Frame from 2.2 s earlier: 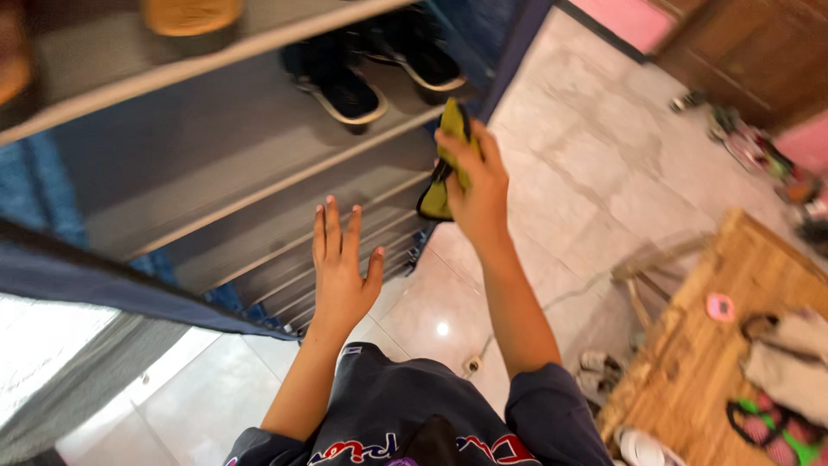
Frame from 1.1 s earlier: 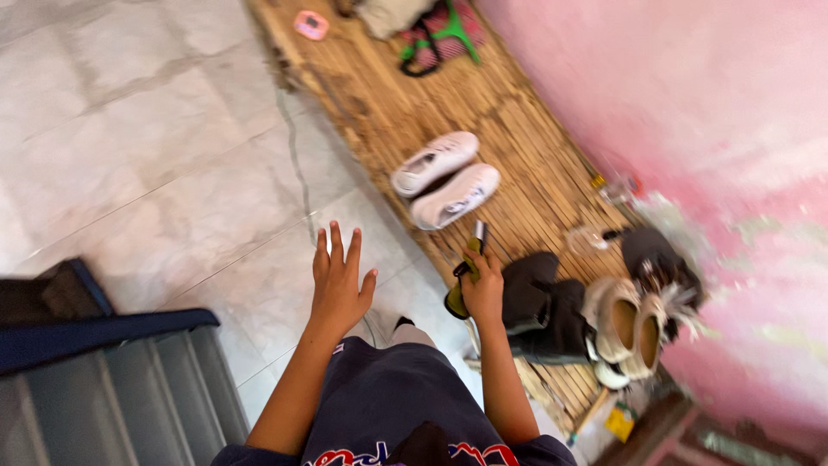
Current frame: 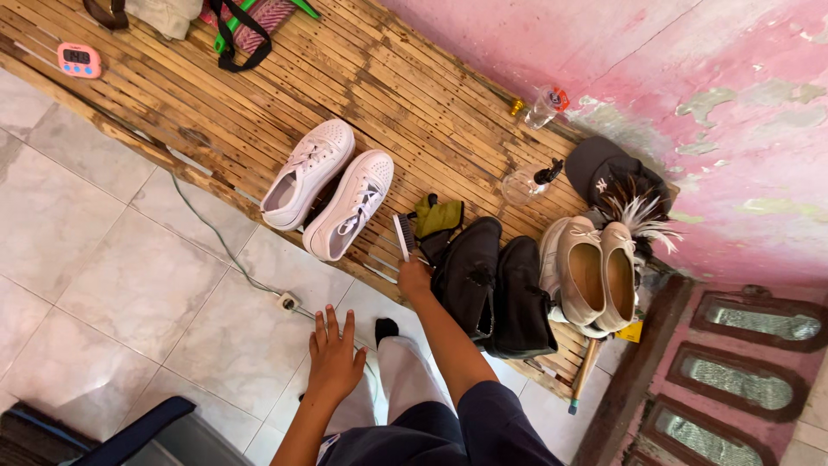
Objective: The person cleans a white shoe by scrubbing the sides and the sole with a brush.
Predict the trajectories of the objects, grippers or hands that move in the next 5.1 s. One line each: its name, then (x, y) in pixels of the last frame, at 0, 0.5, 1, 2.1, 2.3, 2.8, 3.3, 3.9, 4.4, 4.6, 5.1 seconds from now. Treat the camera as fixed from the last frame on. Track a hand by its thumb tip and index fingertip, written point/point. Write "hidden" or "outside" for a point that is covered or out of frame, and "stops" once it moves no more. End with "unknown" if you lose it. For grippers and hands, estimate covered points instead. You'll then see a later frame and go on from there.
white and grey shoe brush: (402, 239) (406, 273) (412, 308) (447, 321) (419, 368) (456, 333) (451, 358) (469, 340) (463, 362) (447, 413) (452, 408)
white sneaker with star logo: (349, 205) (349, 205) (286, 240) (353, 310) (385, 304) (407, 360) (429, 381) (427, 401) (429, 413) (421, 417) (403, 423)
left hand: (364, 350)/(348, 312) (345, 325)/(321, 284) (285, 294)/(270, 275) (339, 365)/(335, 355) (365, 366)/(360, 360) (370, 404)/(367, 394) (387, 405)/(386, 397) (387, 412)/(384, 398) (390, 420)/(385, 409) (382, 425)/(382, 413) (366, 428)/(372, 415)
right hand: (390, 263)/(384, 246) (392, 299)/(408, 275) (405, 340)/(414, 318) (456, 358)/(461, 323) (441, 394)/(439, 366) (465, 354)/(465, 338) (460, 375)/(457, 353) (481, 359)/(479, 339) (471, 387)/(474, 355) (467, 428)/(464, 399) (473, 422)/(472, 393)

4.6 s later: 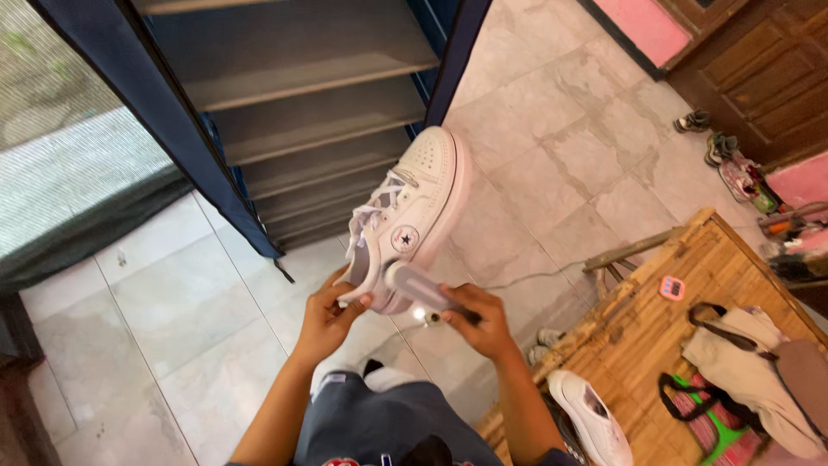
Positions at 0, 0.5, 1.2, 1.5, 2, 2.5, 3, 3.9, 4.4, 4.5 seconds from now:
white and grey shoe brush: (427, 291) (433, 288) (438, 242) (455, 207) (459, 242) (406, 297) (418, 295) (421, 293) (453, 246) (479, 220)
left hand: (369, 296)/(370, 290) (354, 295)/(361, 290) (371, 285)/(371, 279) (369, 285)/(368, 283) (378, 296)/(376, 290) (374, 294)/(374, 276) (354, 299)/(355, 288) (353, 300)/(346, 302) (354, 296)/(354, 290) (360, 302)/(356, 301)
right hand: (443, 313)/(444, 287) (449, 309)/(451, 283) (448, 267)/(452, 243) (463, 239)/(470, 214) (465, 272)/(469, 249) (431, 321)/(425, 294) (440, 314)/(435, 288) (446, 311)/(444, 290) (465, 270)/(469, 250) (482, 255)/(496, 231)

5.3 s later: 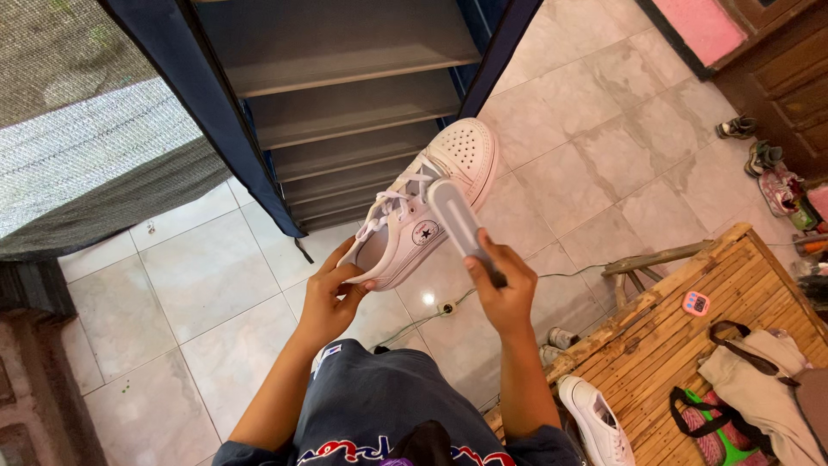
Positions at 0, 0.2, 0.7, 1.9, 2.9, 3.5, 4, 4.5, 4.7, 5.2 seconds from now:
white and grey shoe brush: (462, 228) (453, 238) (459, 252) (430, 279) (486, 231) (473, 233) (464, 258) (527, 212) (484, 239) (521, 210)
white sneaker with star logo: (423, 205) (425, 212) (429, 200) (413, 192) (418, 198) (422, 210) (416, 219) (418, 231) (409, 207) (413, 218)
left hand: (373, 280)/(370, 278) (373, 282)/(369, 281) (371, 279)/(371, 278) (355, 267)/(358, 267) (352, 277)/(349, 281) (357, 278)/(349, 281) (350, 282)/(349, 283) (346, 289)/(343, 289) (343, 277)/(339, 273) (353, 281)/(339, 286)
right hand: (461, 266)/(472, 237) (465, 268)/(474, 241) (473, 276)/(480, 254) (451, 300)/(448, 273) (488, 261)/(498, 235) (480, 265)/(492, 244) (476, 288)/(486, 264) (535, 252)/(547, 223) (492, 272)/(503, 247) (521, 246)/(538, 222)

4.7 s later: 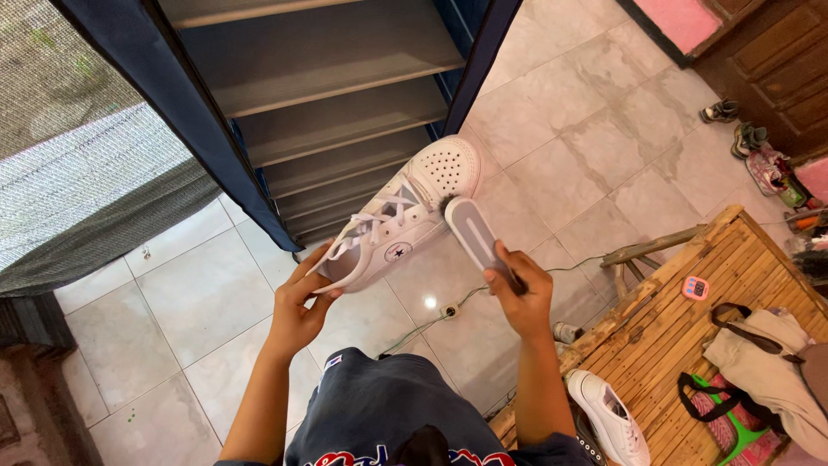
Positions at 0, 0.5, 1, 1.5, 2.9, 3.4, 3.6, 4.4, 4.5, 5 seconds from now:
white and grey shoe brush: (477, 239) (512, 209) (481, 224) (490, 220) (550, 198) (563, 207) (560, 200) (423, 270) (458, 236) (418, 271)
white sneaker with star logo: (401, 214) (406, 224) (395, 227) (399, 233) (431, 250) (429, 257) (414, 249) (382, 232) (380, 233) (391, 244)
left hand: (340, 288)/(336, 285) (351, 291)/(337, 297) (345, 288)/(331, 296) (346, 290)/(338, 293) (346, 335)/(301, 233) (356, 319)/(332, 234) (354, 308)/(318, 239) (357, 292)/(294, 250) (359, 293)/(293, 251) (378, 295)/(331, 268)
right hand: (488, 272)/(497, 246) (515, 244)/(530, 219) (492, 256)/(503, 227) (496, 257)/(509, 227) (514, 233)/(526, 207) (523, 244)/(532, 215) (513, 237)/(538, 212) (438, 305)/(436, 274) (468, 269)/(473, 243) (445, 291)/(449, 262)

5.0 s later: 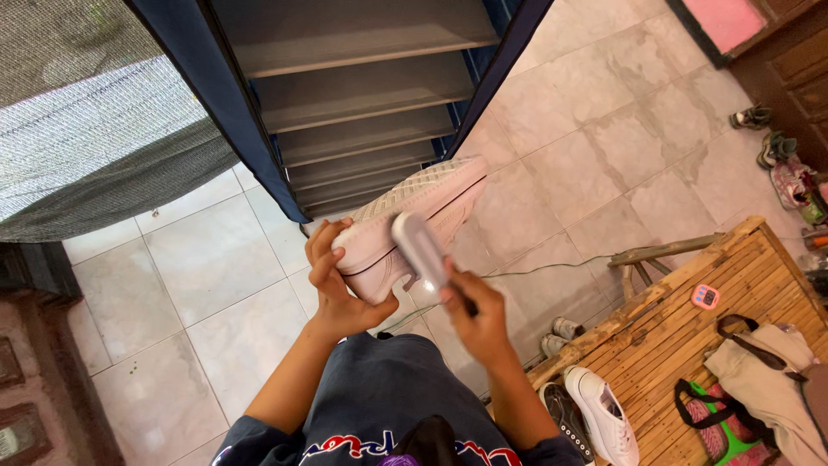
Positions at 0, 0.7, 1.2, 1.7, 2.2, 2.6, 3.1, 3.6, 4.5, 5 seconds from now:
white and grey shoe brush: (427, 259) (469, 218) (418, 253) (411, 281) (457, 244) (500, 218) (468, 238) (458, 269) (474, 259) (491, 247)
white sneaker with star logo: (404, 229) (408, 241) (399, 234) (405, 238) (386, 224) (389, 221) (388, 226) (385, 226) (384, 228) (388, 234)
left hand: (385, 279)/(341, 248) (391, 286)/(343, 251) (384, 276)/(320, 231) (381, 283)/(320, 227) (359, 276)/(285, 225) (349, 281)/(290, 218) (355, 281)/(284, 235) (352, 282)/(282, 235) (353, 287)/(282, 242) (359, 292)/(288, 243)
right hand: (453, 281)/(459, 252) (479, 247)/(489, 223) (440, 279)/(444, 249) (436, 306)/(433, 274) (461, 282)/(466, 253) (498, 256)/(509, 231) (488, 266)/(500, 239) (471, 302)/(476, 272) (486, 289)/(494, 260) (503, 277)/(515, 250)

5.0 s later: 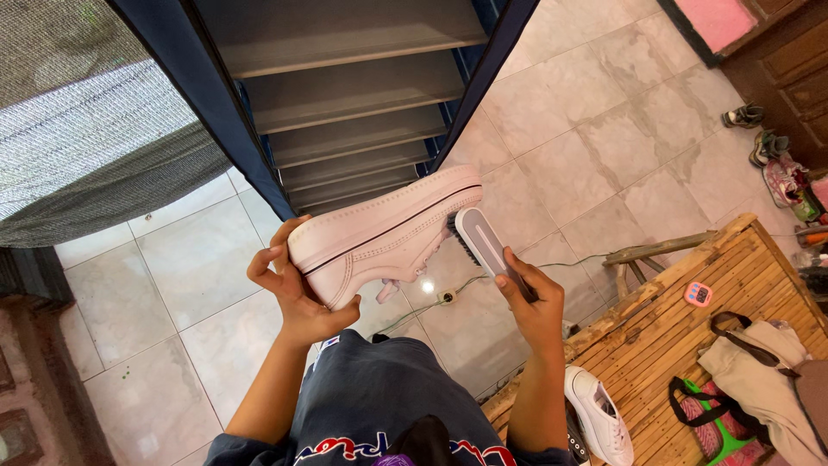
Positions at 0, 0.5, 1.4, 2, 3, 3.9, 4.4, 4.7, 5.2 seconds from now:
white and grey shoe brush: (484, 247) (431, 249) (432, 227) (406, 259) (476, 233) (475, 233) (507, 237) (477, 238) (474, 221)
white sneaker with star logo: (380, 236) (397, 248) (402, 251) (399, 244) (406, 221) (400, 220) (417, 222) (404, 218) (386, 237)
left hand: (352, 294)/(279, 246) (377, 295)/(319, 262) (386, 294)/(338, 260) (378, 287)/(327, 253) (367, 277)/(313, 216) (349, 274)/(292, 225) (344, 282)/(302, 225) (338, 281)/(300, 227) (357, 288)/(299, 238)
right hand: (497, 278)/(509, 250) (447, 283)/(455, 255) (449, 259)/(455, 237) (424, 295)/(431, 265) (487, 269)/(499, 243) (484, 269)/(500, 243) (507, 273)/(525, 247) (487, 271)/(504, 245) (478, 252)/(488, 228)

